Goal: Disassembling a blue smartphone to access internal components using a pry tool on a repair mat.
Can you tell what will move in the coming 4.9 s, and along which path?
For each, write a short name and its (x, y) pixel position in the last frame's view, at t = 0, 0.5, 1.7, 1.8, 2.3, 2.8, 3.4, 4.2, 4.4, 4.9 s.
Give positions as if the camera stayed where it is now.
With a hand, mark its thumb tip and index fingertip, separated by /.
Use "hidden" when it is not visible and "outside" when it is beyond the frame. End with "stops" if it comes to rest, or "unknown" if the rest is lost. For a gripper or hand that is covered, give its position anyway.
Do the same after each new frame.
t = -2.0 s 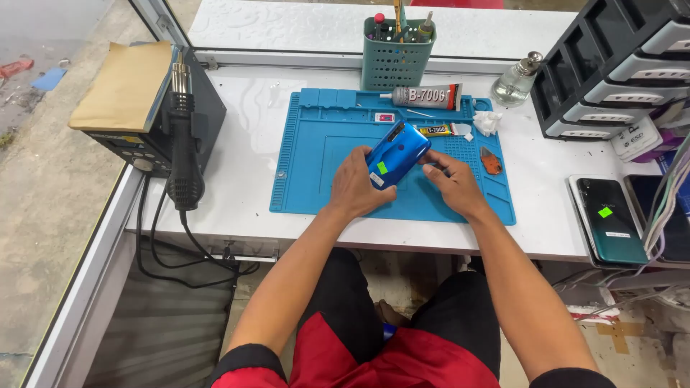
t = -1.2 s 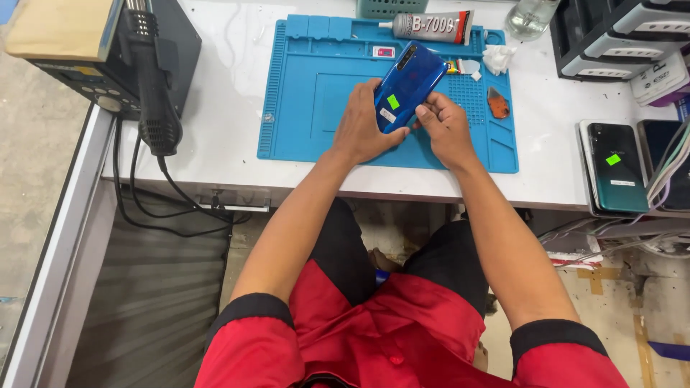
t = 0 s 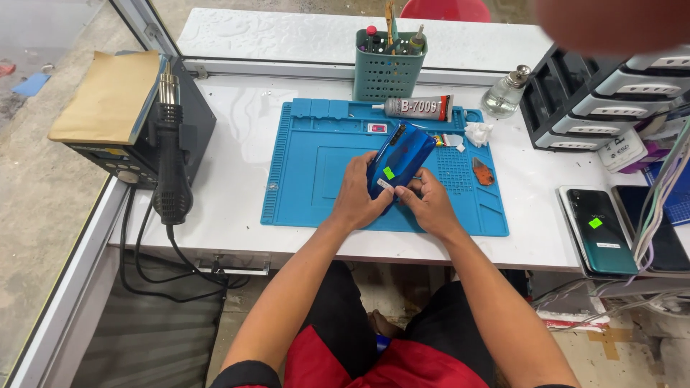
blue smartphone body: (400, 160) (399, 160) (400, 161) (400, 161) (403, 170) (398, 183) (377, 185) (370, 182) stops
blue phone back cover with green sticker: (400, 160) (399, 160) (400, 161) (400, 161) (403, 170) (398, 183) (377, 185) (370, 182) stops
left hand: (392, 192)/(378, 154) (391, 192)/(377, 154) (391, 191)/(378, 158) (391, 191)/(378, 158) (384, 184)/(377, 166) (415, 213)/(385, 169) (362, 213)/(367, 164) (368, 197)/(365, 170) stops
right hand: (394, 187)/(398, 177) (394, 187)/(398, 177) (396, 190)/(401, 179) (396, 190)/(400, 179) (407, 181)/(404, 167) (405, 187)/(408, 166) (420, 179)/(422, 168) (410, 193)/(406, 184) stops

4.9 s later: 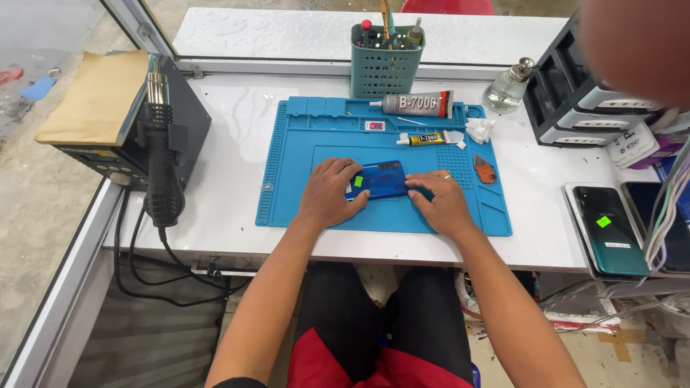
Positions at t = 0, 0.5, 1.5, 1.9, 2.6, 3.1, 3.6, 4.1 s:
blue smartphone body: (369, 181) (369, 181) (370, 183) (363, 183) (382, 152) (387, 159) (375, 163) (387, 167)
blue phone back cover with green sticker: (369, 181) (369, 181) (370, 183) (363, 183) (382, 154) (387, 162) (375, 166) (386, 169)
small yellow T-7000 glue tube: (424, 138) (424, 138) (424, 138) (424, 138) (424, 138) (422, 137) (392, 127) (399, 130)
left hand: (367, 193)/(361, 170) (367, 193)/(362, 170) (370, 203)/(362, 167) (388, 202)/(382, 160) (403, 143)/(367, 123) (386, 136)/(393, 130) (365, 146)/(375, 143) (408, 161)/(389, 144)
right hand: (411, 191)/(405, 185) (412, 192)/(405, 186) (416, 191)/(408, 184) (420, 188)/(413, 181) (403, 179)/(406, 153) (432, 150)/(423, 130) (396, 134)/(393, 121) (450, 143)/(449, 133)

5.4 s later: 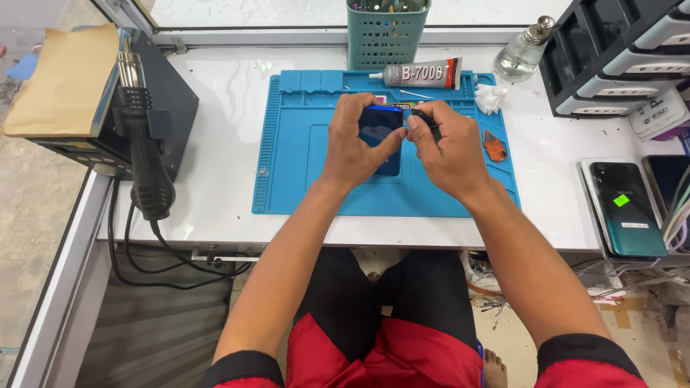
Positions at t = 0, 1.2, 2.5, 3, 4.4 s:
blue smartphone body: (381, 138) (387, 136) (399, 140) (398, 140) (386, 129)
blue phone back cover with green sticker: (379, 141) (387, 140) (397, 144) (396, 145) (380, 136)
light blue patterned pry pick: (415, 117) (403, 125) hidden hidden (423, 159)
left hand: (404, 127)/(377, 103) (398, 123)/(409, 105) (427, 119)/(408, 112) (426, 120)/(408, 116) (367, 99)/(348, 106)
right hand: (412, 116)/(408, 130) (411, 129)/(407, 125) (414, 143)/(418, 151) (417, 147)/(419, 156) (413, 158)/(406, 155)

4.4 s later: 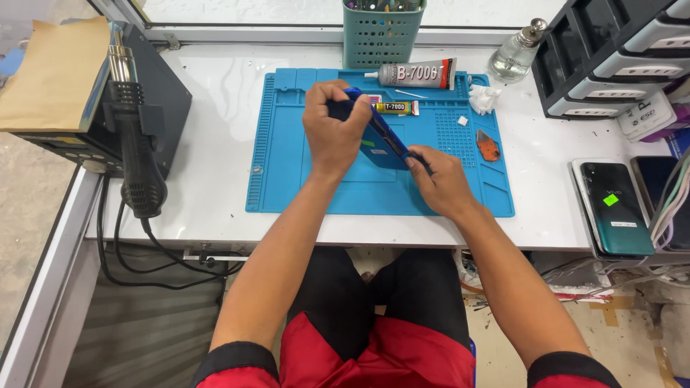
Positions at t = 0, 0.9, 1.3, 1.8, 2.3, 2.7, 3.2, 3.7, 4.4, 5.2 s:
blue smartphone body: (381, 128) (366, 146) (369, 146) (384, 129) (395, 134) (391, 133) (392, 130) stops
blue phone back cover with green sticker: (375, 136) (364, 151) (367, 151) (382, 136) (392, 140) (388, 141) stops
light blue patterned pry pick: (417, 158) (418, 148) (422, 159) (434, 145) (431, 137) (417, 134) (415, 140) (416, 149) stops
left hand: (362, 98)/(343, 105) (408, 166)/(399, 148) (405, 168)/(400, 149) (412, 136)/(394, 126) (403, 126)/(379, 133) (389, 112)/(379, 133) (413, 121)/(394, 125) (418, 130)/(395, 126) stops
right hand: (407, 158)/(401, 155) (414, 151)/(408, 152) (418, 164)/(418, 164) (430, 145)/(427, 153) (422, 133)/(421, 140) (412, 137)/(412, 141) (412, 141)/(410, 143) (411, 147)/(411, 156) stops

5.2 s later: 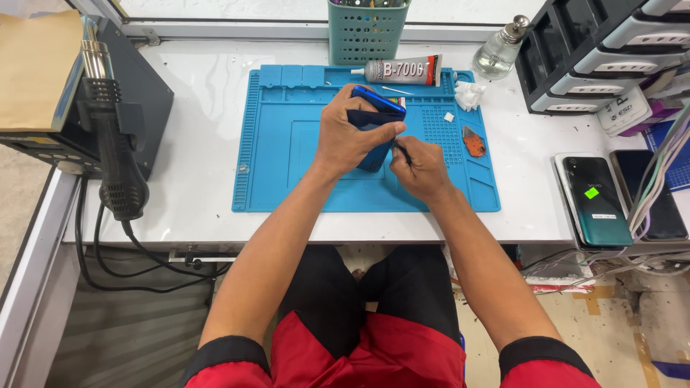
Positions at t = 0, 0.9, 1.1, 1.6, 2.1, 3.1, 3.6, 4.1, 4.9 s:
blue smartphone body: (379, 124) (379, 122) (377, 123) (387, 126) (384, 124) (394, 124) (383, 144) (393, 155) (389, 151)
blue phone back cover with green sticker: (373, 138) (367, 138) (360, 139) (344, 142) (293, 153) (294, 159) stops
light blue patterned pry pick: (401, 150) (394, 162) (395, 156) hidden hidden hidden (433, 133) hidden hidden
left hand: (403, 123)/(382, 122) (393, 123)/(369, 124) (383, 121)/(359, 125) (364, 115)/(344, 122) (326, 111)/(296, 114) (390, 122)/(375, 128) (385, 141)/(374, 140) (388, 162)/(388, 153) (400, 144)/(390, 150)
right hand: (397, 149)/(395, 154) (388, 159)/(392, 164) (385, 153)/(387, 160) (388, 135)/(381, 135) (392, 128)/(387, 139) (389, 138)/(387, 142) (430, 140)/(428, 130) (421, 161)/(411, 147) (421, 132)/(424, 110)

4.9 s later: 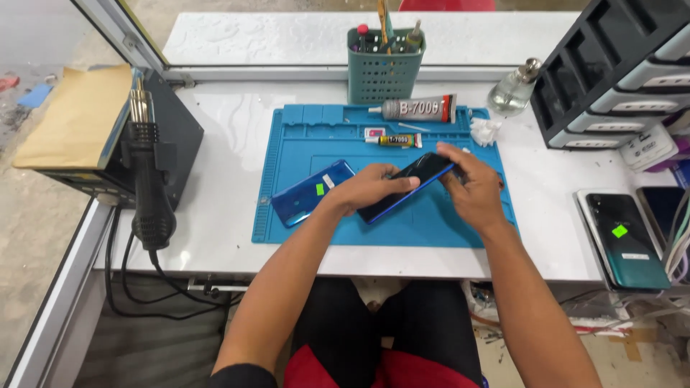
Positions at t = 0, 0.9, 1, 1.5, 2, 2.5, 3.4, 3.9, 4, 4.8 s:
blue smartphone body: (405, 188) (396, 161) (396, 164) (398, 168) (388, 164) stops
orange pry pick: (490, 177) (490, 177) (490, 177) (492, 172) (489, 168) (421, 203) (416, 200) (416, 197) (416, 197) (420, 194)
left hand: (417, 182)/(407, 186) (408, 150)/(393, 154) (411, 152)/(393, 154) (409, 171)/(394, 165) (406, 168)/(386, 163) (408, 172)/(383, 160) (410, 177)/(381, 160) stops
right hand: (437, 169)/(440, 149) (403, 201)/(404, 196) (402, 202)/(403, 197) (487, 177)/(500, 168) (484, 173)/(489, 171) (420, 202)/(409, 204) (416, 204)/(407, 206) (417, 195)/(412, 204) (417, 198)/(414, 202) (421, 196)/(416, 193)

